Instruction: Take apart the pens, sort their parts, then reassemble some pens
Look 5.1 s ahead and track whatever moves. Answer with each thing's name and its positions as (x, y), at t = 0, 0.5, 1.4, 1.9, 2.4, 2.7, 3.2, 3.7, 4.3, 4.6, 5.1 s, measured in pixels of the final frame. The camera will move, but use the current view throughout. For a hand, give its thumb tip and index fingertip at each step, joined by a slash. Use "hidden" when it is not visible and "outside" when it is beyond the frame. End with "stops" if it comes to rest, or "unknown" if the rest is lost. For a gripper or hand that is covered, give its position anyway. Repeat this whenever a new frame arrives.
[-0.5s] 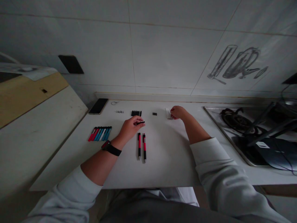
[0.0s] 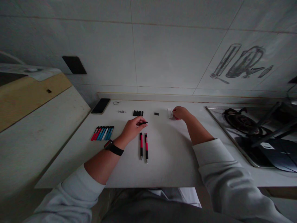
black pen grip section: (142, 123) (143, 123) (148, 122) (147, 121) (149, 119) (148, 122) (148, 122) (148, 123) (150, 117) (152, 110) (145, 114)
left hand: (146, 125)/(146, 123) (147, 124)/(147, 123) (143, 122)/(144, 126) (143, 120)/(142, 126) (132, 111)/(132, 117) (123, 105)/(125, 105) (126, 112)/(128, 112) (125, 112)/(127, 112) (133, 109)/(134, 107) (140, 118)/(138, 122) (132, 114)/(135, 119)
right hand: (173, 113)/(173, 114) (172, 109)/(171, 110) (150, 119)/(152, 126) (147, 123)/(148, 122) (149, 122)/(150, 120) (149, 124)/(149, 122) (149, 124)/(149, 123) (149, 124)/(148, 123) (151, 118)/(151, 117) (154, 110)/(153, 108) (145, 114)/(146, 113)

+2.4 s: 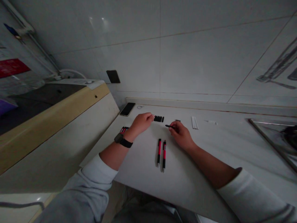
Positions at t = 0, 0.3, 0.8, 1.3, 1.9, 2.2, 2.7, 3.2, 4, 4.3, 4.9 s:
red pen barrel with black clip: (164, 150) (164, 150) (164, 150) (164, 150) (164, 150) (164, 150) (164, 150) (164, 150) (172, 142) (168, 144) (169, 133)
black pen grip section: (169, 126) (169, 128) (168, 129) (168, 130) (171, 124) (174, 117) (165, 119) stops
black pen grip section: (164, 164) (164, 164) (164, 164) (164, 164) (164, 164) (164, 164) (164, 164) (164, 164) (175, 159) (170, 160) (174, 144)
silver pen tip: (163, 170) (163, 170) (163, 170) (163, 170) (163, 170) (163, 170) (163, 170) (163, 170) (177, 165) (171, 165) hidden
left hand: (153, 116)/(153, 122) (146, 110)/(148, 110) (148, 116)/(149, 117) (147, 116)/(149, 117) (155, 115)/(155, 112) (160, 124)/(158, 127) (153, 119)/(155, 124) (153, 119)/(155, 124) (157, 124)/(158, 127) (159, 125)/(159, 128) (162, 128)/(163, 126)
right hand: (170, 129)/(170, 127) (169, 131)/(169, 129) (169, 131)/(169, 130) (169, 131)/(168, 130) (172, 125)/(172, 124) (175, 117)/(174, 115) (166, 120)/(166, 119) (168, 119)/(167, 117) (173, 143)/(171, 137) (171, 144)/(170, 140) (173, 138)/(170, 131)

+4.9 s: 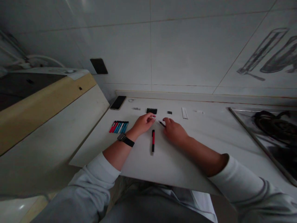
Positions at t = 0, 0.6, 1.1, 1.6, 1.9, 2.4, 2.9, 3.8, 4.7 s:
red pen barrel with black clip: (162, 124) (158, 117) (158, 119) (158, 119) (158, 119) (158, 120) (158, 120) (149, 114) (137, 112)
black pen grip section: (167, 133) (169, 120) (167, 122) (167, 121) (168, 121) (168, 121) (167, 121) (171, 120) (169, 122)
left hand: (155, 120)/(156, 118) (152, 118)/(153, 115) (153, 118)/(153, 118) (153, 118)/(153, 117) (153, 118)/(154, 117) (153, 119)/(154, 117) (154, 119)/(155, 118) (147, 111)/(146, 112) (135, 106)/(133, 105)
right hand: (166, 128)/(163, 122) (165, 120)/(164, 120) stops

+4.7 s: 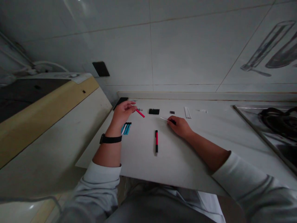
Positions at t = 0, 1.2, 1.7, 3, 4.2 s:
red pen barrel with black clip: (140, 113) (135, 129) (130, 129) stops
black pen grip section: (173, 122) (173, 122) (173, 122) (166, 122) (156, 114)
white ink refill: (164, 119) (165, 119) (165, 119) (166, 111) (155, 107)
left hand: (138, 107)/(136, 106) (138, 123)/(136, 123) (133, 124)/(133, 124) (167, 123)/(166, 121) (158, 118)/(156, 117)
right hand: (169, 122)/(167, 123) (169, 122)/(168, 123) (169, 123)/(168, 123) (166, 115)/(163, 116) (189, 105)/(185, 105)

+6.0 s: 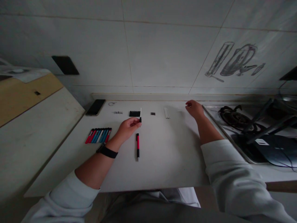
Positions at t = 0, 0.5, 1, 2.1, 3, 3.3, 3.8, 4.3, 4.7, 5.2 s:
black pen grip section: (140, 120) (142, 122) (136, 122) (135, 125) (137, 126) (137, 125) (138, 125) (138, 122) stops
white ink refill: (141, 113) (146, 119) (143, 119) (171, 108) (168, 114) stops
small pen spring: hidden hidden hidden hidden hidden hidden hidden (144, 122) (157, 112) (157, 114)
right hand: (186, 107)/(185, 105) (148, 117)/(148, 118) (152, 114)/(152, 116) (170, 105)/(170, 108) (171, 114)/(168, 110) (165, 110)/(163, 109) (141, 126)/(142, 127) (144, 122)/(145, 122) (159, 110)/(158, 111) (159, 112)/(158, 112)

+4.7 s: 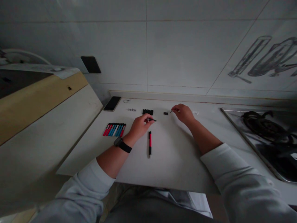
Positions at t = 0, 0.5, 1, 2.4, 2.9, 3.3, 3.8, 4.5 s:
black pen grip section: (151, 120) (151, 121) (151, 121) (157, 121) (157, 122) (157, 120) (156, 121) (159, 120)
silver pen tip: hidden hidden hidden hidden hidden hidden (152, 121) (126, 109)
left hand: (153, 122)/(152, 119) (153, 122)/(153, 120) (153, 122)/(153, 120) (153, 122)/(154, 121) (153, 121)/(152, 125) (153, 120)/(152, 122) (152, 121)/(152, 122) (125, 109)/(128, 110)
right hand: (173, 110)/(171, 111) (173, 112)/(171, 112) (171, 115)/(171, 114) (161, 120)/(161, 127) (160, 120)/(161, 128) (160, 120)/(159, 123) (159, 122)/(158, 122) (160, 122)/(158, 120)

